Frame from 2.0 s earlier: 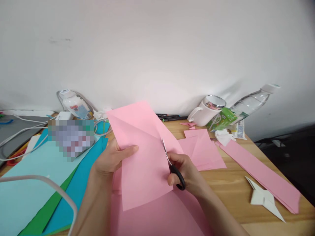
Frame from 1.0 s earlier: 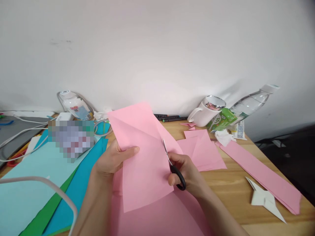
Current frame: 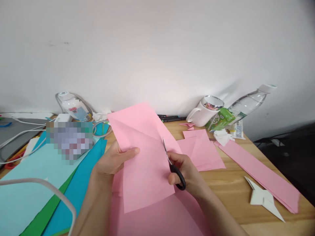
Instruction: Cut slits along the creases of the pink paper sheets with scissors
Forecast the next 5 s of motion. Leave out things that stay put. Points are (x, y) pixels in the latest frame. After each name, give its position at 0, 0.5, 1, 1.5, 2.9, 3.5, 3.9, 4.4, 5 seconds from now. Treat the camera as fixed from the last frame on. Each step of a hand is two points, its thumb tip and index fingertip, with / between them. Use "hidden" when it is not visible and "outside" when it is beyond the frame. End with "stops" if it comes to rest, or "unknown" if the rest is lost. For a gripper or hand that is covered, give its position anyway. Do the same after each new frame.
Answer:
right hand: (171, 181)/(161, 171) (171, 182)/(159, 168) (171, 181)/(163, 172) (170, 181)/(164, 172) (168, 186)/(159, 168) (170, 181)/(160, 169) (171, 181)/(162, 171) (172, 180)/(161, 171) (174, 184)/(158, 169)

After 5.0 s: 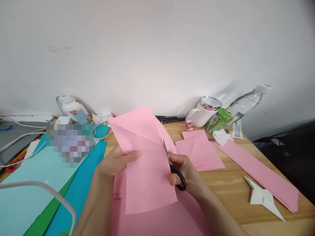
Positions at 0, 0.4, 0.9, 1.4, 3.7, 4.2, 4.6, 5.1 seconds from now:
black-handled scissors: (173, 168) (172, 167) (172, 167) (169, 169) hidden hidden hidden (170, 184)
creased pink paper sheet: (150, 159) (150, 159) (150, 158) (150, 157) (139, 142) (150, 150) (157, 143) (158, 142)
left hand: (141, 152)/(145, 143) (141, 152)/(145, 143) (141, 151)/(145, 142) (140, 151)/(144, 138) (132, 132)/(127, 128) (137, 133)/(137, 135) (146, 138)/(146, 139) (144, 138)/(146, 137)
right hand: (172, 184)/(158, 170) (172, 184)/(159, 171) (171, 182)/(159, 172) (163, 187)/(156, 170) unknown

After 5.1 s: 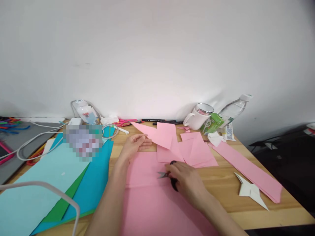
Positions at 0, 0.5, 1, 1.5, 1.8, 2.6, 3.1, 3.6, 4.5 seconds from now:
black-handled scissors: (170, 176) (174, 170) (161, 174) (194, 143) (182, 143) (185, 142) (189, 142) (192, 143) (184, 149)
creased pink paper sheet: (160, 138) (155, 137) (141, 132) stops
creased pink paper sheet: (150, 168) (150, 168) (148, 169) (160, 140) (160, 139) (168, 126) (172, 126) (175, 126) (164, 122)
left hand: (148, 136)/(149, 136) (153, 144)/(152, 141) (149, 138)/(149, 136) (114, 123)/(128, 124) (153, 134)/(153, 131) (157, 137)/(152, 128) (159, 139)/(156, 129) (160, 140)/(160, 131) (159, 142)/(161, 138)
right hand: (174, 173)/(169, 176) (177, 168)/(170, 166) (165, 177)/(160, 175) (180, 139)/(190, 139) (174, 140)/(181, 140) (176, 137)/(181, 141) (178, 138)/(185, 141) (181, 137)/(188, 141) (177, 138)/(170, 137)

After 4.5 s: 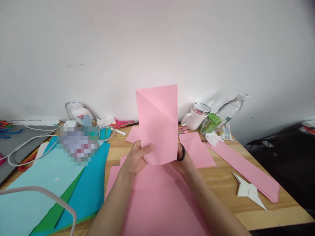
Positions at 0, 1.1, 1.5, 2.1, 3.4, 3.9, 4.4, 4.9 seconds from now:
black-handled scissors: (182, 151) (199, 144) (200, 144) (197, 146) (160, 163) (164, 160) (165, 159) (163, 157)
creased pink paper sheet: (158, 125) (167, 118) (169, 118) (171, 116) (145, 117) (147, 116) (139, 115) (142, 123)
left hand: (156, 145)/(158, 140) (166, 172)/(175, 141) (170, 160)/(178, 143) (161, 144)/(164, 135) (153, 135)/(153, 136) (154, 136)/(156, 135) (154, 138)/(156, 139) (150, 133)/(148, 127)
right hand: (173, 140)/(168, 139) (185, 138)/(194, 142) (187, 138)/(195, 142) (187, 139)/(195, 140) (152, 169)/(153, 158) (154, 167)/(156, 155) (154, 167)/(157, 155) (153, 164)/(156, 155)

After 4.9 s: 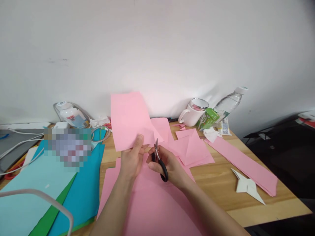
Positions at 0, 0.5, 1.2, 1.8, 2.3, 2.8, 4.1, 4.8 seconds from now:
left hand: (143, 134)/(142, 127) (144, 136)/(142, 131) (144, 137)/(146, 137) (145, 137)/(145, 133) (143, 137)/(146, 137) (144, 138)/(144, 131) (148, 139)/(146, 133) (147, 139)/(145, 134)
right hand: (148, 168)/(151, 157) (150, 175)/(148, 160) (149, 170)/(151, 160) (149, 167)/(153, 161) (148, 166)/(152, 160) stops

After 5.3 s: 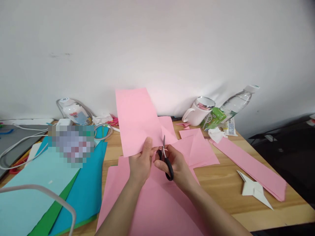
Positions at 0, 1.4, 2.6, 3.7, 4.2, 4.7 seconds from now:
left hand: (151, 137)/(155, 137) (150, 137)/(155, 140) (158, 141)/(154, 136) unknown
right hand: (153, 164)/(158, 154) (153, 163)/(159, 156) (156, 162)/(157, 148) (156, 160)/(162, 153) (155, 160)/(160, 151) (156, 161)/(160, 148)

